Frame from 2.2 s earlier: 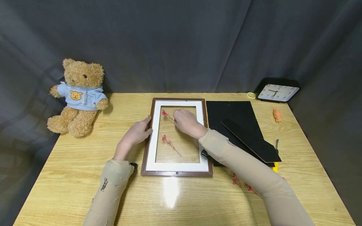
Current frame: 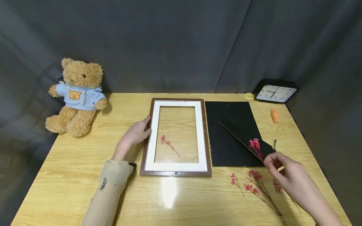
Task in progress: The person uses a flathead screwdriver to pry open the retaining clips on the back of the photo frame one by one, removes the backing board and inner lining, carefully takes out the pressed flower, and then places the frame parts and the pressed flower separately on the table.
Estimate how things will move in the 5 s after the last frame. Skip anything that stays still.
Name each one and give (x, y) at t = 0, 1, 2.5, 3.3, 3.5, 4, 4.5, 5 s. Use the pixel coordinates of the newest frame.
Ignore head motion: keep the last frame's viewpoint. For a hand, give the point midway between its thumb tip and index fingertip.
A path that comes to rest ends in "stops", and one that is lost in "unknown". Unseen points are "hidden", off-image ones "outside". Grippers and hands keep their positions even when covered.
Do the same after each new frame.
pressed pink flower with a dense head: (258, 152) (295, 173) (297, 178) stops
right hand: (271, 165) (313, 190) (250, 163) (189, 151) (181, 147) (175, 148) (178, 148) (180, 145)

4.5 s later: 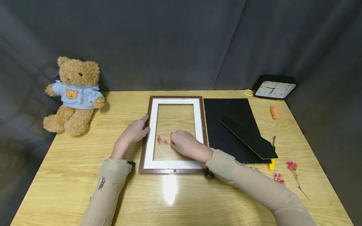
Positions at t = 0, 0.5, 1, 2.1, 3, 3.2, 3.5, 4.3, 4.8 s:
slender pressed pink flower sprig: (166, 142) (168, 138) (195, 144) (249, 194) (258, 206) stops
right hand: (177, 146) (178, 143) (206, 152) (260, 207) (270, 212) (266, 197) (239, 177) (192, 158) (193, 161)

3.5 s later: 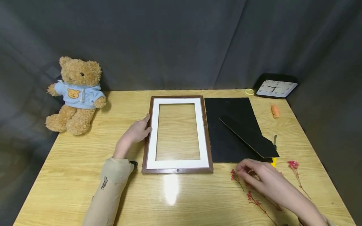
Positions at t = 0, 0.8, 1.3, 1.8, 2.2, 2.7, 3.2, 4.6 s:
white mat board: (178, 132) (178, 132) (178, 132) (178, 132) (177, 133) (176, 132) (176, 131) (139, 138)
left hand: (151, 120) (151, 120) (150, 120) (150, 120) (151, 120) (150, 120) (152, 122) (112, 132)
right hand: (240, 176) (193, 157) (194, 160) (193, 164) (191, 164) (192, 165) (192, 164) (206, 149)

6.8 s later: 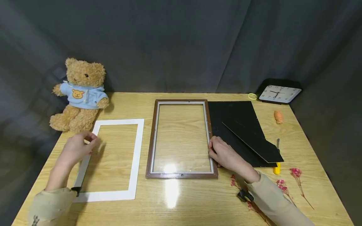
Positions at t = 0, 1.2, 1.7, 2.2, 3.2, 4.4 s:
left hand: (99, 141) (154, 139) (152, 134) (152, 133) stops
right hand: (213, 150) (212, 150) (212, 150) (211, 151) (210, 151) (194, 163)

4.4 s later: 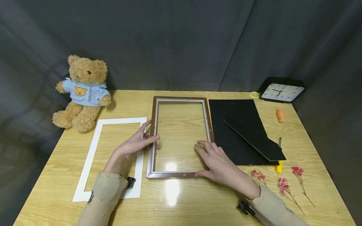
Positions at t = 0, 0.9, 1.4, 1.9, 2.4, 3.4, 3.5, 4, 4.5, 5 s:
brown wooden photo frame: (182, 136) (181, 135) (186, 139) (190, 141) (188, 152) (182, 179) stops
clear plastic sheet: (182, 136) (183, 135) (187, 138) (199, 134) (207, 116) (178, 82) (177, 81) (181, 92) (179, 96) (176, 104)
left hand: (155, 128) (153, 130) (158, 133) (161, 139) (157, 151) (149, 182) (150, 184) (150, 186) (149, 183) (144, 175)
right hand: (197, 161) (210, 146) (217, 139) (225, 135) (231, 112) (201, 66) (198, 65) (193, 70) (190, 73) (188, 79)

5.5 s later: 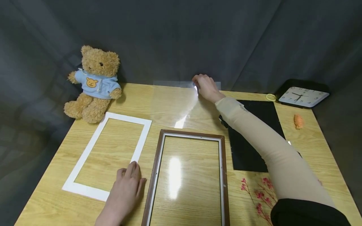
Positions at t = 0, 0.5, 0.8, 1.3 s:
white mat board: (110, 155) (106, 157) (104, 161) hidden
left hand: (141, 173) (137, 175) (136, 179) unknown

